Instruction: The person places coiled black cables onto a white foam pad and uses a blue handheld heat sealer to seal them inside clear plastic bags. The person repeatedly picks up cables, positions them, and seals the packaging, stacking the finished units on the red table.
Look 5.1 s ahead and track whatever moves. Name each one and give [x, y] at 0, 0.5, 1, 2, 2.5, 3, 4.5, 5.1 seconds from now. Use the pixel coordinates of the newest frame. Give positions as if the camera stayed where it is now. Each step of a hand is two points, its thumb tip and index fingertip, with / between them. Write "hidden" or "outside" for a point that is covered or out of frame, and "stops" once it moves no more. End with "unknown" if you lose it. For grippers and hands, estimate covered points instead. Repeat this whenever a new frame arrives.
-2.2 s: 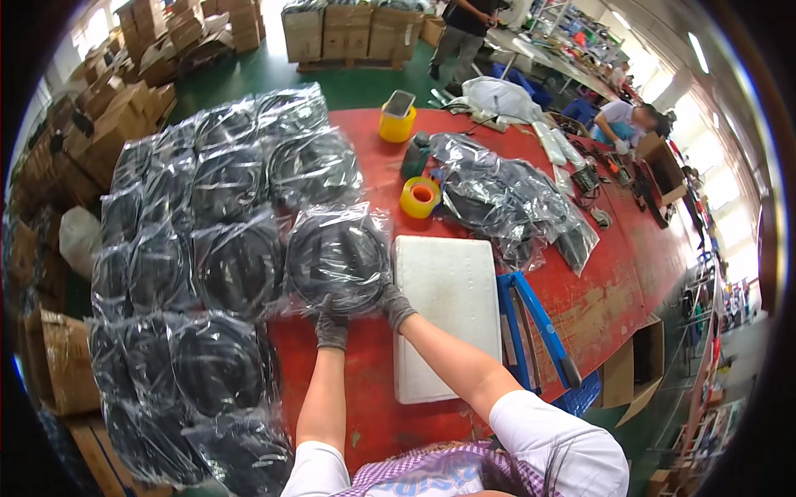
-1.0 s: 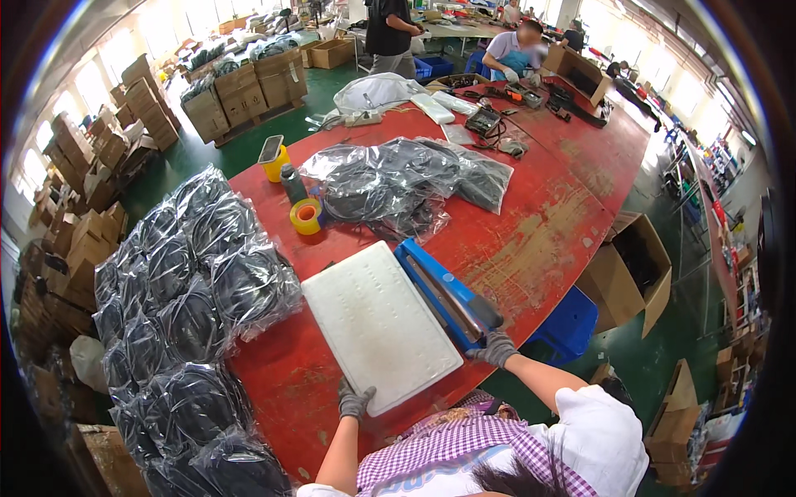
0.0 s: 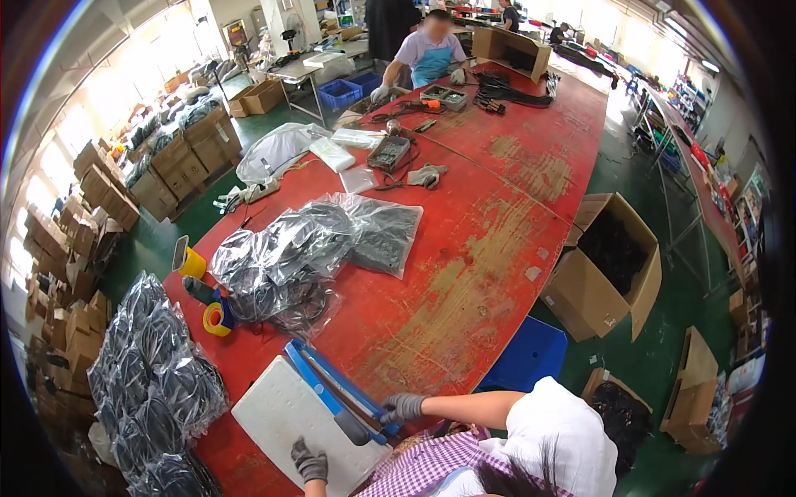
coiled black cable in clear bag: hidden [293, 252] [286, 250] [304, 486] [319, 426] [310, 419] [307, 418] [304, 422]
left hand: [325, 455]/[299, 440] [352, 447]/[334, 435] [352, 449]/[344, 444] [299, 495]/[311, 482] [291, 430]/[295, 424] [283, 427]/[285, 425] [285, 443]/[297, 437] [289, 438]/[301, 432]
right hand: [385, 421]/[384, 408] [363, 307]/[365, 316] [275, 271]/[274, 287] [335, 471]/[353, 466] [384, 414]/[397, 416] [344, 421]/[343, 392] [361, 430]/[352, 408] [360, 429]/[351, 408]

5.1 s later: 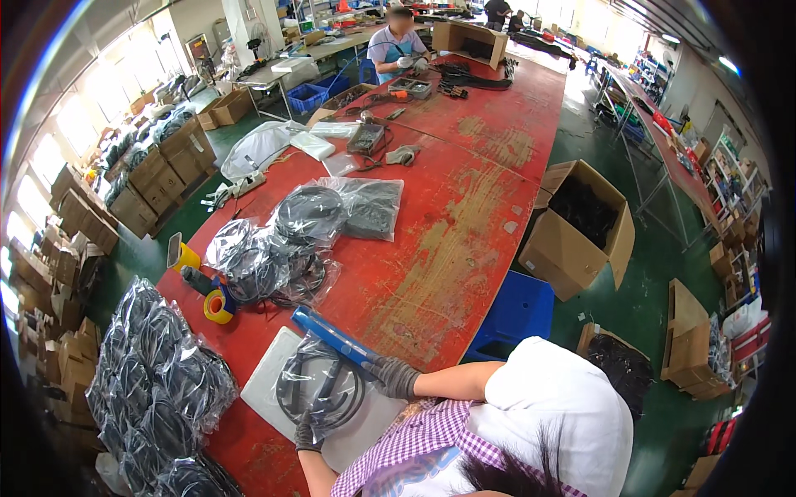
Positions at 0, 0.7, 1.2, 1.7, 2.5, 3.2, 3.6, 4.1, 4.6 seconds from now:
coiled black cable in clear bag: [320, 388] [288, 442] [288, 468] stops
coiled black cable in clear bag: [310, 214] [310, 214] [310, 214] [310, 214] [311, 211] [283, 301] [353, 427] [347, 380] [356, 376]
left hand: [305, 410]/[316, 403] [305, 440]/[308, 436] [317, 433]/[316, 432] [326, 450]/[316, 450] [370, 432]/[349, 426] [317, 403]/[323, 393] [319, 454]/[324, 444] [316, 404]/[314, 397] [323, 394]/[325, 388]
right hand: [378, 384]/[366, 362] [370, 361]/[365, 348] [369, 354]/[370, 354] [376, 337]/[376, 341] [323, 231]/[323, 248] [236, 310]/[217, 278] [388, 412]/[397, 412] [403, 374]/[417, 376] [350, 315]/[358, 318]

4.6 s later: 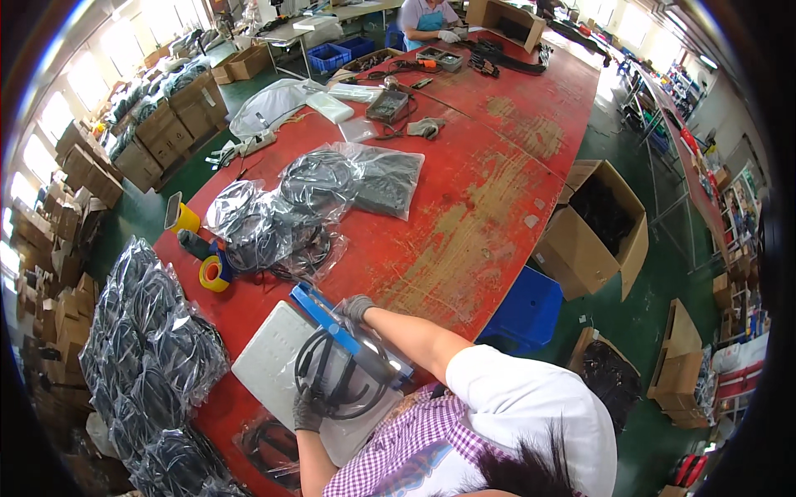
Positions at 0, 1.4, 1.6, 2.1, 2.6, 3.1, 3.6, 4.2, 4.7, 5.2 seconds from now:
blue heat sealer: [352, 335] [326, 341] [326, 340] [332, 344] stops
coiled black cable in clear bag: [341, 370] [300, 385] [300, 385] [304, 384] [305, 379] [286, 463] [282, 468] stops
coiled black cable in clear bag: [316, 183] [316, 183] [316, 183] [316, 183] [316, 183] [316, 183] [316, 183] [279, 170] [305, 417] [335, 389]
left hand: [307, 389]/[309, 382] [277, 402]/[274, 398] [294, 428]/[283, 429] [328, 399]/[331, 396] [326, 388]/[329, 389] [273, 480]/[271, 478] [276, 463]/[259, 462] [335, 425]/[327, 422] [289, 443]/[304, 428] [299, 397]/[300, 392]
right hand: [334, 305]/[342, 307] [373, 378]/[355, 362] [371, 379]/[355, 363] [372, 375]/[354, 361] [369, 371]/[352, 353] [366, 311]/[365, 311] [325, 228]/[326, 243] [234, 193]/[236, 187] [298, 374]/[329, 382] [401, 372]/[411, 376]

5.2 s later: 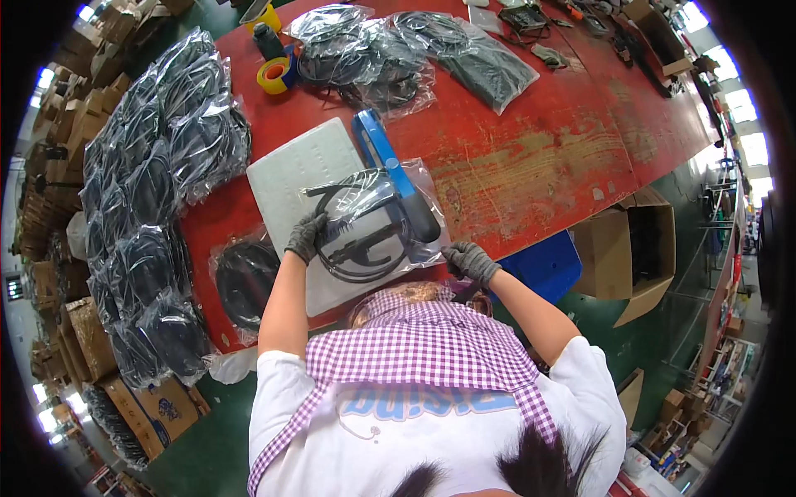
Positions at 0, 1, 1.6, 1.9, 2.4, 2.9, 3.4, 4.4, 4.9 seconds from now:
coiled black cable in clear bag: [367, 227] [337, 213] [340, 209] [339, 211] [335, 223] [244, 290] [253, 282] stops
coiled black cable in clear bag: hidden hidden hidden hidden hidden [345, 56] [345, 56] [258, 85] [355, 268]
left hand: [324, 216]/[328, 212] [309, 250]/[309, 249] [309, 241]/[315, 241] [310, 240]/[318, 242] [316, 262]/[316, 251] [265, 305]/[272, 303] [280, 308]/[287, 304] [292, 213]/[332, 197] [309, 275]/[310, 263]
right hand: [443, 251]/[446, 261] [408, 237]/[404, 215] [405, 234]/[405, 211] [405, 236]/[403, 214] [441, 193]/[439, 184] [466, 198]/[464, 198] [439, 165]/[436, 168] [240, 92]/[236, 91] [442, 275]/[444, 287]

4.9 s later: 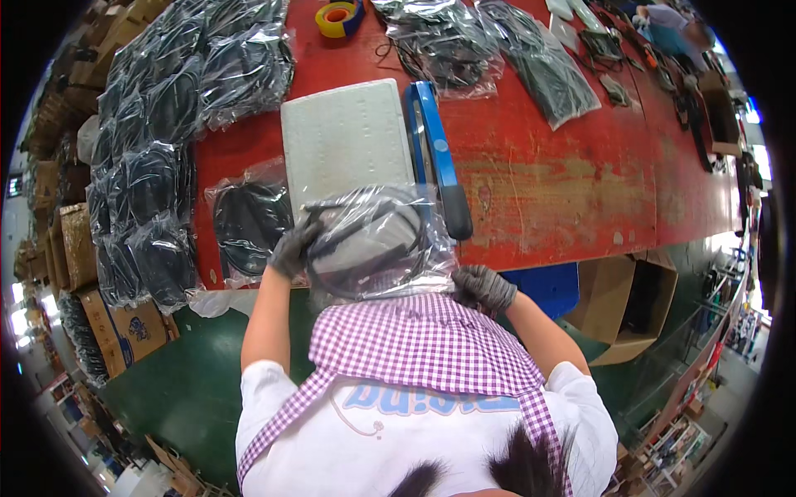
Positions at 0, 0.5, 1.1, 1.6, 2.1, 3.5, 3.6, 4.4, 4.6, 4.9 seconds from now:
coiled black cable in clear bag: [371, 242] [385, 189] [374, 179] [373, 174] [372, 175] [254, 229] [249, 245] [250, 221] [250, 230] [250, 230]
coiled black cable in clear bag: [442, 35] [442, 35] [442, 35] [442, 35] [442, 35] [442, 35] [442, 32] outside outside [343, 158]
left hand: [319, 234]/[322, 221] [340, 172]/[342, 170] [331, 166]/[332, 165] [312, 175]/[307, 170] [371, 224]/[380, 226] [221, 244]/[218, 232] [214, 252]/[210, 242] [242, 201]/[241, 196] [323, 151]/[352, 148] [311, 203]/[337, 189]
right hand: [456, 274]/[454, 285] [478, 172]/[477, 177] [450, 149]/[459, 138] [437, 224]/[441, 196] [439, 223]/[441, 197] [452, 76]/[449, 80] [450, 59]/[446, 63] outside outside [404, 78]/[402, 103]

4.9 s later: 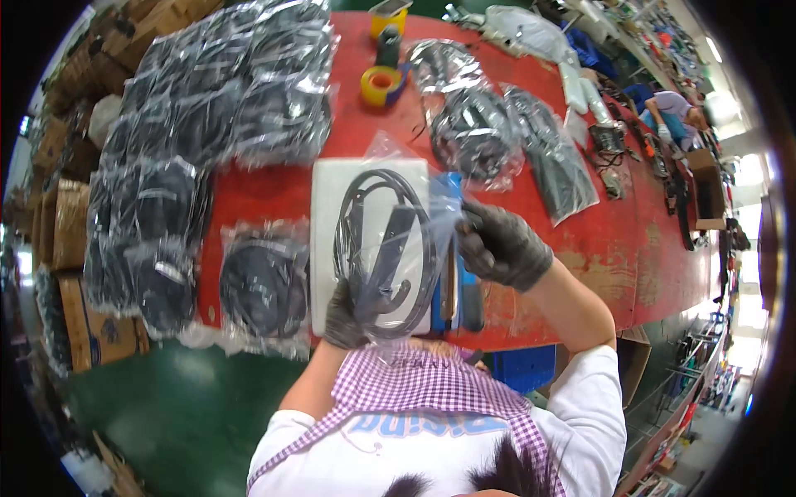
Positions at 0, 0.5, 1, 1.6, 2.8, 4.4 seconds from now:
coiled black cable in clear bag: [388, 252] [401, 301] [401, 267] [391, 257] [391, 254] [276, 304]
left hand: [340, 279]/[365, 269] [357, 277]/[360, 276] [369, 249]/[367, 247] [356, 238]/[356, 237] [352, 265]/[344, 267] [312, 361]/[308, 345]
right hand: [469, 205]/[464, 228] [466, 341]/[462, 353] [473, 236]/[478, 240] [441, 305]/[460, 275] [442, 307]/[449, 286] [331, 310]/[329, 305]

